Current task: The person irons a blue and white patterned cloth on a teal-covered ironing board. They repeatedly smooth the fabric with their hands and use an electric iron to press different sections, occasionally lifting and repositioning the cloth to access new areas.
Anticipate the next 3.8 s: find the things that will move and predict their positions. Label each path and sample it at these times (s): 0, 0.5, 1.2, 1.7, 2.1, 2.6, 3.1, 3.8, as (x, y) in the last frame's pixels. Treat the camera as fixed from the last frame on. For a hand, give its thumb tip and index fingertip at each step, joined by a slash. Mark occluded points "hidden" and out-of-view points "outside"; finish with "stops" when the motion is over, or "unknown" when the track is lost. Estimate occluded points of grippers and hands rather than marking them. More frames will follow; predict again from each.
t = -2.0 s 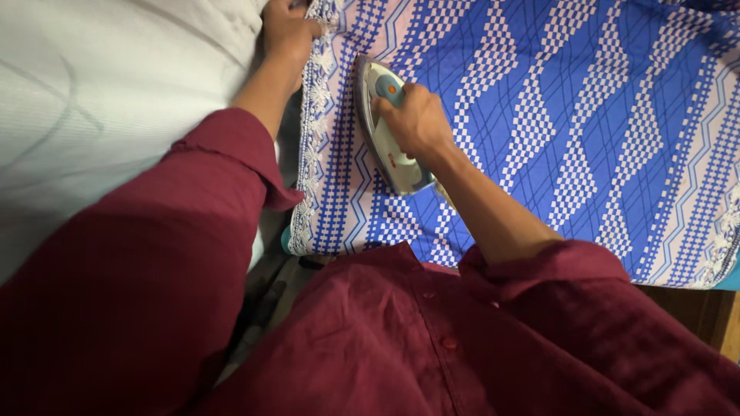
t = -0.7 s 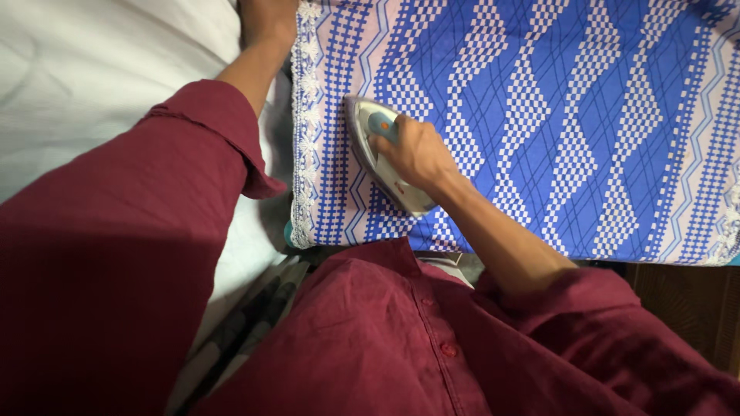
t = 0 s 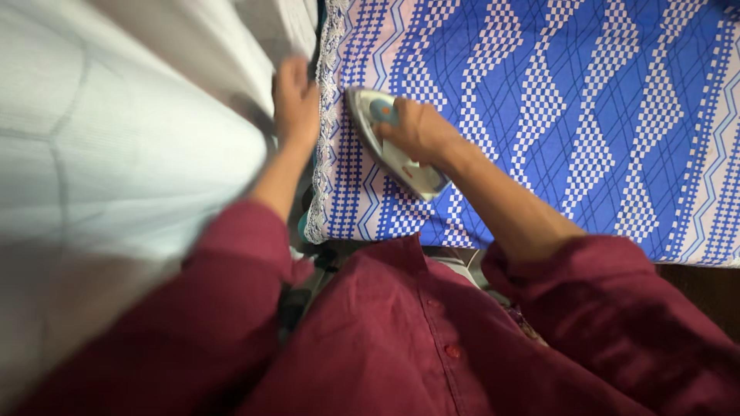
white and blue electric iron: (398, 143) (405, 204) (403, 216) (494, 239) (642, 247) (721, 249) (730, 250) (702, 279)
blue and white patterned cloth: (538, 110) (538, 110) (533, 135) (562, 141) (568, 128) (583, 128) (612, 133) (612, 133)
left hand: (317, 87)/(304, 58) (313, 242)/(303, 224) (307, 242)/(306, 244) (309, 238)/(301, 238) (307, 236)/(296, 237) (308, 234)/(296, 236) (352, 228)/(333, 194) (367, 226)/(359, 192)
right hand: (381, 126)/(394, 117) (386, 208)/(402, 187) (380, 223)/(392, 201) (491, 234)/(515, 226) (670, 234)/(668, 241) outside/(734, 229) outside (714, 262)/(709, 266)

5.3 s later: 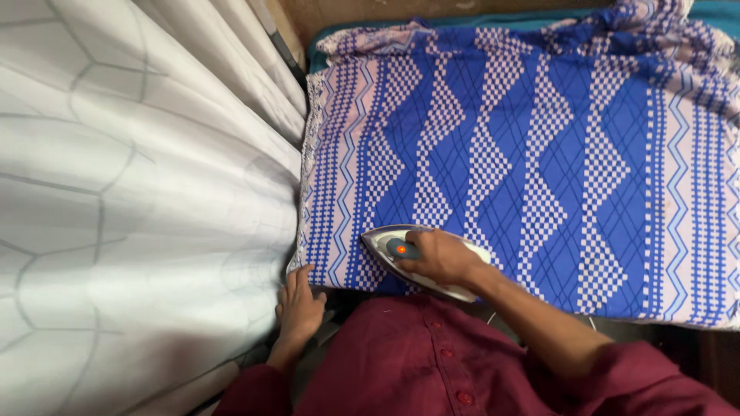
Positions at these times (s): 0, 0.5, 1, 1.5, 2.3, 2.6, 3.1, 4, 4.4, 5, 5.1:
white and blue electric iron: (424, 261) (361, 223) (391, 258) (418, 185) (459, 236) (599, 198) (688, 187) (418, 214) (367, 197) (472, 230) (506, 236)
blue and white patterned cloth: (520, 173) (488, 171) (469, 161) (462, 151) (443, 143) stops
left hand: (324, 297)/(310, 265) (298, 259)/(296, 254) (308, 271)/(303, 260) (308, 272)/(301, 262) (356, 265)/(354, 231) (331, 266)/(318, 235) (301, 314)/(282, 291) (340, 285)/(308, 259) (307, 281)/(299, 268) (345, 222)/(328, 186) (349, 222)/(326, 187)
right hand: (401, 263)/(409, 247) (342, 215)/(356, 199) (372, 272)/(387, 254) (407, 168)/(423, 159) (452, 228)/(468, 208) (592, 167)/(618, 162) (707, 153)/(714, 178) (400, 210)/(403, 196) (349, 200)/(352, 182) (470, 222)/(486, 200) (505, 222)/(528, 203)

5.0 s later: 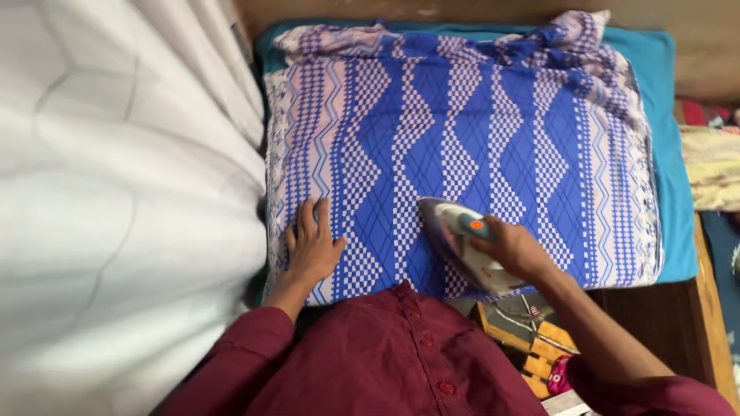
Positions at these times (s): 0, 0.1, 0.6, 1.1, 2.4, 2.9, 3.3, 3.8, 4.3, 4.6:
white and blue electric iron: (472, 247) (499, 252) (613, 260) (627, 247) (631, 253) (672, 206) outside (722, 163) (728, 162) (728, 165)
left hand: (343, 240)/(324, 201) (346, 239)/(320, 201) (347, 247)/(323, 208) (377, 266)/(355, 234) (388, 271)/(360, 242) stops
right hand: (472, 241)/(482, 218) (501, 239)/(517, 222) (617, 245)/(631, 244) (638, 222)/(631, 228) (627, 235)/(630, 247) (685, 209)/(677, 198) outside (686, 184)/(715, 173) (695, 191)/(705, 178) (694, 194)/(706, 187)

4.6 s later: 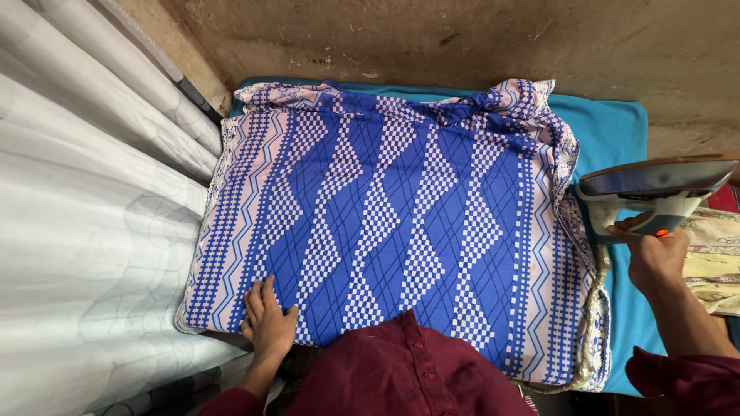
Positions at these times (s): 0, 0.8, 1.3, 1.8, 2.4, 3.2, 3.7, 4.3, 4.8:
white and blue electric iron: (649, 199) (647, 194) (641, 179) stops
blue and white patterned cloth: (391, 225) (391, 225) (391, 225) (392, 219) (377, 218) (362, 211) (354, 209) (346, 219) (340, 221)
left hand: (295, 308)/(268, 277) (296, 307)/(266, 277) (298, 310)/(267, 280) (299, 312)/(265, 282) (268, 293)/(261, 279) (202, 281)/(193, 280) (184, 291)/(189, 291) (177, 282)/(191, 287) (162, 256)/(186, 252)
right hand: (618, 230)/(628, 223) (607, 226)/(626, 217) (588, 250)/(637, 239) (573, 260)/(588, 248) (551, 255)/(551, 256) (492, 304)/(507, 302) (499, 330)/(487, 332) (537, 312)/(528, 317) (517, 289)/(505, 283)

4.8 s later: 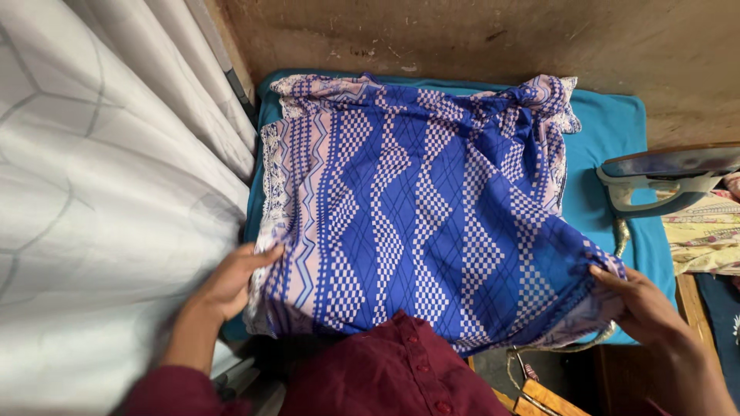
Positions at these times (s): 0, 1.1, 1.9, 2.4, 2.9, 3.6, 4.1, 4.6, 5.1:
blue and white patterned cloth: (422, 214) (457, 218) (464, 189) (439, 186) (428, 195) (422, 206) (415, 211) (411, 219) (419, 223)
left hand: (277, 250)/(291, 245) (325, 224)/(352, 223) (322, 28)/(340, 30) (273, 30)/(285, 35) (297, 65)/(285, 60) (304, 135)/(269, 128) (303, 294)/(284, 284) (263, 316)/(254, 317) (229, 324)/(214, 322)
right hand: (597, 270)/(581, 265) (638, 234)/(604, 219) (665, 101)/(645, 89) (639, 84)/(628, 85) (586, 114)/(586, 108) (554, 170)/(562, 163) (526, 313)/(535, 316) (581, 328)/(582, 327) (605, 349)/(619, 354)

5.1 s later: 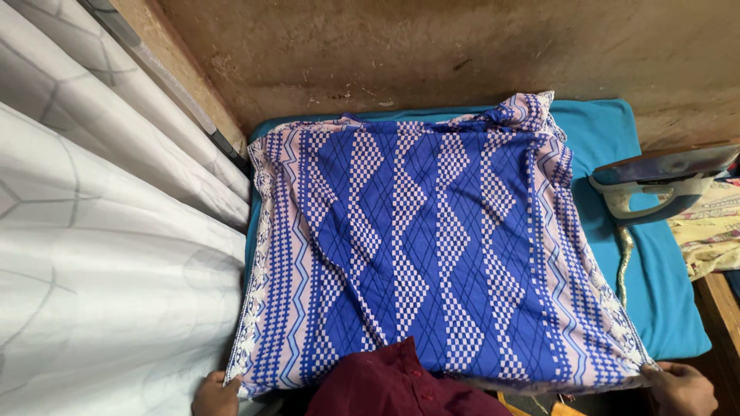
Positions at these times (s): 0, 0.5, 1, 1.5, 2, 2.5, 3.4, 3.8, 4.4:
blue and white patterned cloth: (422, 245) (425, 244) (431, 235) (429, 230) (432, 230) (441, 227) (427, 239) (423, 237) (419, 236)
left hand: (243, 375)/(229, 374) (268, 362)/(242, 349) (288, 360)/(258, 351) (303, 374)/(277, 370) (307, 370)/(284, 363) (306, 367)/(282, 361) (273, 350)/(251, 346) (257, 349)/(240, 341) (258, 363)/(236, 362)
right hand: (640, 359)/(657, 364) (591, 273)/(591, 262) (571, 189)/(570, 176) (575, 171)/(571, 169) (557, 167)/(560, 176) (587, 120)/(605, 110) (599, 296)/(612, 298) (647, 301)/(648, 316) (588, 343)/(591, 359)

